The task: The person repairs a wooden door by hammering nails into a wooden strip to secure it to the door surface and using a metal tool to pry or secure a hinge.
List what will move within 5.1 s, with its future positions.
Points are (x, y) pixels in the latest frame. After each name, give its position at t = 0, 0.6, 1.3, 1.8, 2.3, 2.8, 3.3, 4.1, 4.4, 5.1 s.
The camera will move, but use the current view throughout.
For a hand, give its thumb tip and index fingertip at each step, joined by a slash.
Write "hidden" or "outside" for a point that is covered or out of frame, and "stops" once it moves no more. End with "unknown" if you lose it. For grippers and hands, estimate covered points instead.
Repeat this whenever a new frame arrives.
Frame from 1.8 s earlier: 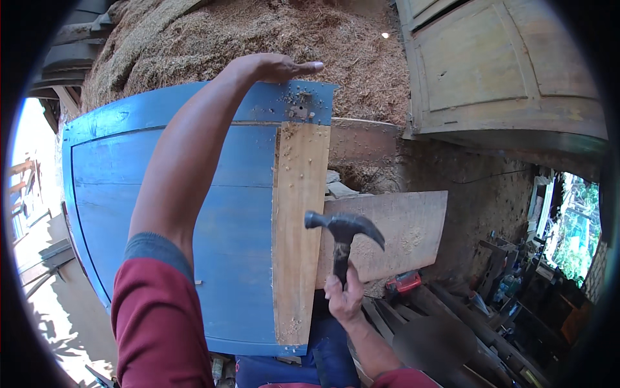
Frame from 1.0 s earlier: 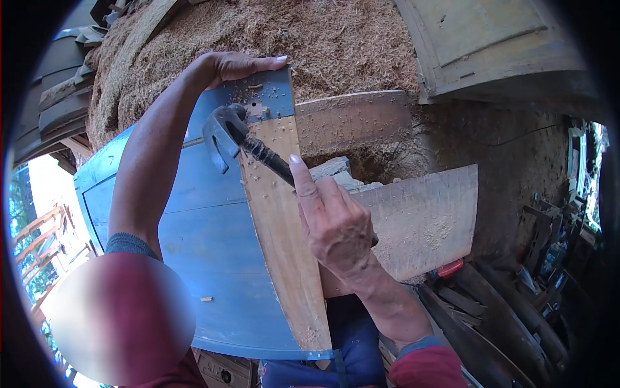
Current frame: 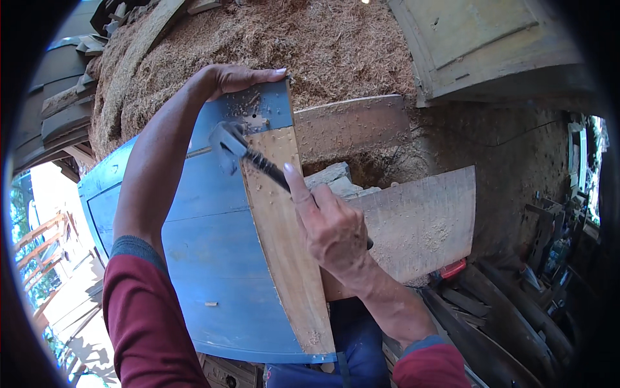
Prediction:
claw hammer: (263, 165) (275, 217) (247, 174) (273, 234) (374, 300) (360, 300) (385, 288) (377, 284) (370, 271) (292, 140)
small wooden peg: (211, 304) (211, 304) (211, 304) (211, 304) (211, 304) (210, 282) (239, 117) hidden hidden hidden
left hand: (289, 74)/(275, 98) (289, 73)/(274, 93) (286, 74)/(271, 102) (286, 75)/(270, 94) (193, 280)/(190, 269) (213, 287)/(210, 279) (242, 120)/(241, 115) (259, 106)/(265, 93) (263, 113)/(255, 73) (263, 113)/(224, 73)
right hand: (305, 205)/(293, 167) (308, 247)/(302, 216) (303, 203)/(287, 163) (303, 269)/(300, 237) (374, 318)/(377, 299) (357, 330)/(362, 310) (370, 321)/(376, 304) (366, 318)/(375, 296) (365, 302)/(376, 274) (328, 175)/(321, 135)

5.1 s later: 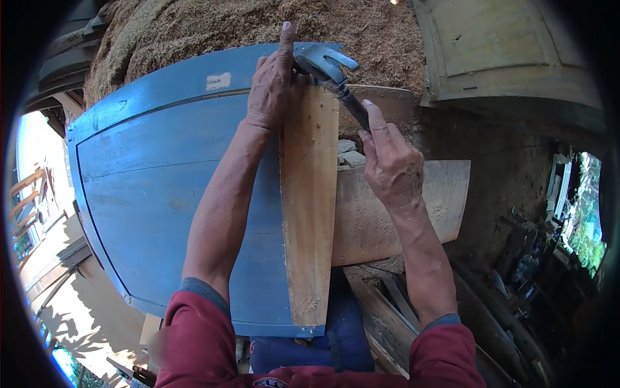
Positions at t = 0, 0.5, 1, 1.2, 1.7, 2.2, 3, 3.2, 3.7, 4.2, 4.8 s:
claw hammer: (347, 97) (369, 79) (416, 100) (390, 79) (353, 80) (409, 87) (393, 93) (360, 88) (379, 101) (397, 227) (386, 250)
left hand: (304, 72)/(288, 24) (327, 26)/(311, 24) (348, 38)/(327, 41) (329, 50)/(317, 47) (338, 34)/(315, 38) (336, 31)/(322, 49) (328, 28)/(319, 47) (333, 31)/(319, 43) (335, 29)/(316, 47) (344, 32)/(323, 39) (217, 59)/(205, 50)
right hand: (370, 134)/(378, 98) (375, 127)/(386, 93) (392, 137)/(407, 102) (387, 133)/(401, 96) (388, 120)/(399, 83) (382, 129)/(390, 90) (372, 131)/(382, 93) (371, 131)/(380, 94) (386, 145)/(397, 113) (384, 254)/(393, 240) (380, 277)/(385, 264)

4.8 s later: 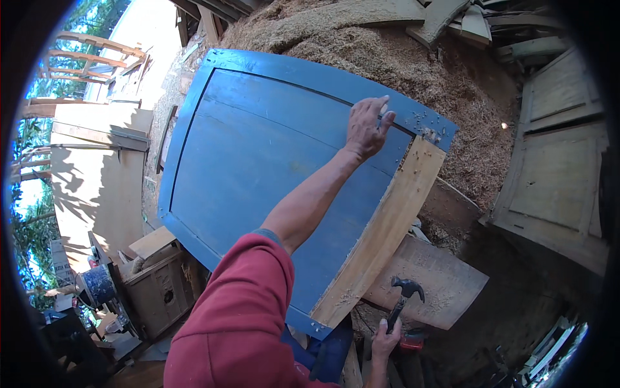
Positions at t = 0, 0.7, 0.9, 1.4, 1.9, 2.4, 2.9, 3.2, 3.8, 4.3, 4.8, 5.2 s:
claw hammer: (399, 307) (390, 313) (354, 309) (280, 312) (283, 321) (275, 336) (250, 319) (282, 330) (288, 323) (291, 323) (271, 325) (295, 324)
left hand: (392, 116)/(385, 101) (308, 198)/(298, 177) (270, 271)/(267, 257) (121, 313)/(118, 309) (84, 303)/(81, 301) (99, 322)/(96, 320) (94, 284)/(94, 279) (92, 283)/(93, 279) (90, 280)/(91, 277) (92, 298)/(92, 301) (85, 291)/(89, 295) (87, 300)/(90, 297)
right hand: (384, 323)/(391, 317) (377, 329)/(383, 330) (348, 328)/(354, 327) (283, 326)/(289, 327) (289, 344)/(302, 341) (272, 343)/(284, 341) (249, 337)/(264, 330) (281, 349)/(296, 340) (288, 344)/(304, 336) (292, 342)/(304, 334) (271, 344)/(287, 336) (293, 341)/(308, 336)

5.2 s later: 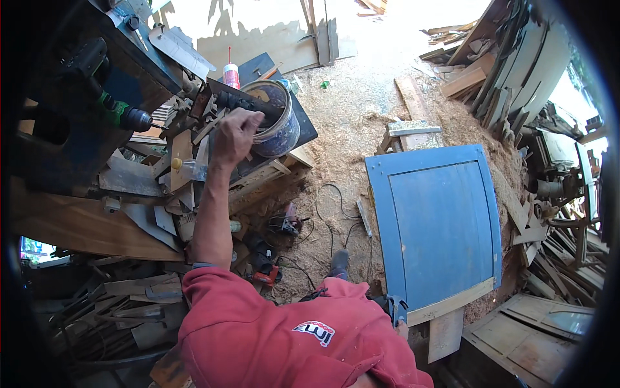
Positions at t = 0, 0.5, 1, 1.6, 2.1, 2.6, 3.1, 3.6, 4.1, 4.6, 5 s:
claw hammer: (396, 312) (397, 307) (393, 314) (390, 319) (416, 324) (415, 354) (380, 362) (326, 348) (356, 368) (380, 372) (382, 372)
flat metal blade: hidden hidden hidden hidden (450, 292) (436, 342) (412, 340) (388, 345) (394, 341) stops
left hand: (256, 123)/(251, 122) (226, 117)/(225, 108) (232, 111)/(229, 101) (194, 93)/(205, 95) (476, 277)/(473, 283) (459, 335)/(454, 338) (413, 343)/(414, 338) (385, 361)/(385, 351) (391, 357)/(392, 346) stops
right hand: (386, 322)/(393, 324) (391, 317)/(398, 318) (381, 320)/(387, 321) (378, 325)/(384, 326) (406, 328)/(407, 323) (410, 351)/(405, 348) (374, 358)/(374, 360) (323, 345)/(321, 345) (353, 364)/(350, 365) (376, 366)/(377, 366) (380, 366)/(380, 366)

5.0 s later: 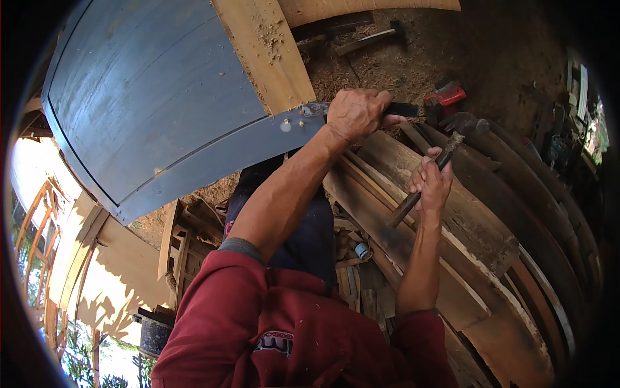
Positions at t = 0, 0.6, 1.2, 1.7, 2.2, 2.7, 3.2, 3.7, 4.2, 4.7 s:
claw hammer: (444, 157) (444, 165) (410, 161) (430, 160) (430, 171) (422, 152) (440, 153) (460, 166) (270, 27) (153, 170)
flat metal blade: (362, 109) (367, 111) (355, 121) (359, 121) (350, 115) (344, 115) (342, 115) (336, 56) (235, 133) (244, 136)
left hand: (404, 122)/(379, 106) (411, 130)/(383, 115) (401, 139)/(375, 121) (402, 135)/(373, 120) (399, 132)/(364, 117) (389, 125)/(358, 112) (388, 125)/(360, 112) (338, 71)/(332, 70) (235, 126)/(229, 114) (244, 127)/(249, 122)
right hand: (425, 160)/(426, 153) (421, 179)/(423, 172) (404, 178)/(407, 174) (404, 171)/(406, 169) (409, 183)/(415, 181) (408, 163)/(413, 162) (410, 161)/(413, 160) (440, 176)/(444, 175) (293, 66)/(297, 53) (148, 158)/(149, 147)

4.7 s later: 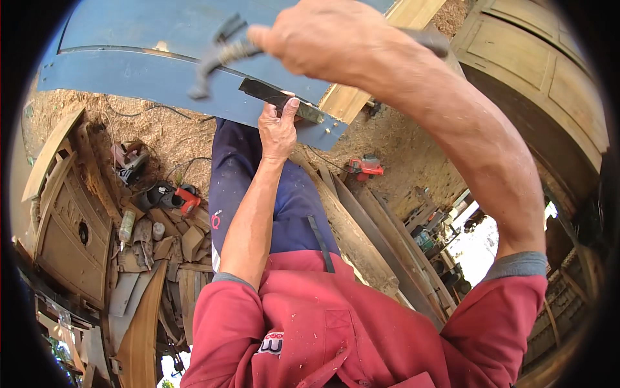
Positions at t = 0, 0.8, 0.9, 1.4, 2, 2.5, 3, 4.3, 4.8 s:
claw hammer: (247, 48) (240, 36) (242, 39) (259, 64) (285, 78) (242, 37) (240, 74) (386, 174) (383, 144)
flat metal blade: (281, 101) (297, 106) (295, 106) (303, 105) (310, 106) (290, 117) (291, 113) (418, 16) (463, 8)
left hand: (295, 96)/(294, 95) (308, 102)/(307, 100) (309, 103)/(308, 100) (315, 105)/(311, 106) (322, 108)/(315, 111) (302, 118)/(299, 115) (306, 114)/(302, 117) (418, 24)/(407, 10) (471, 18)/(475, 19)
right hand: (279, 39)/(277, 29) (297, 26)/(285, 20) (298, 27)/(284, 21) (301, 64)/(265, 48) (315, 64)/(272, 64) (302, 43)/(255, 20) (285, 76)/(240, 74) (377, 180)/(378, 168) (376, 151)/(373, 141)

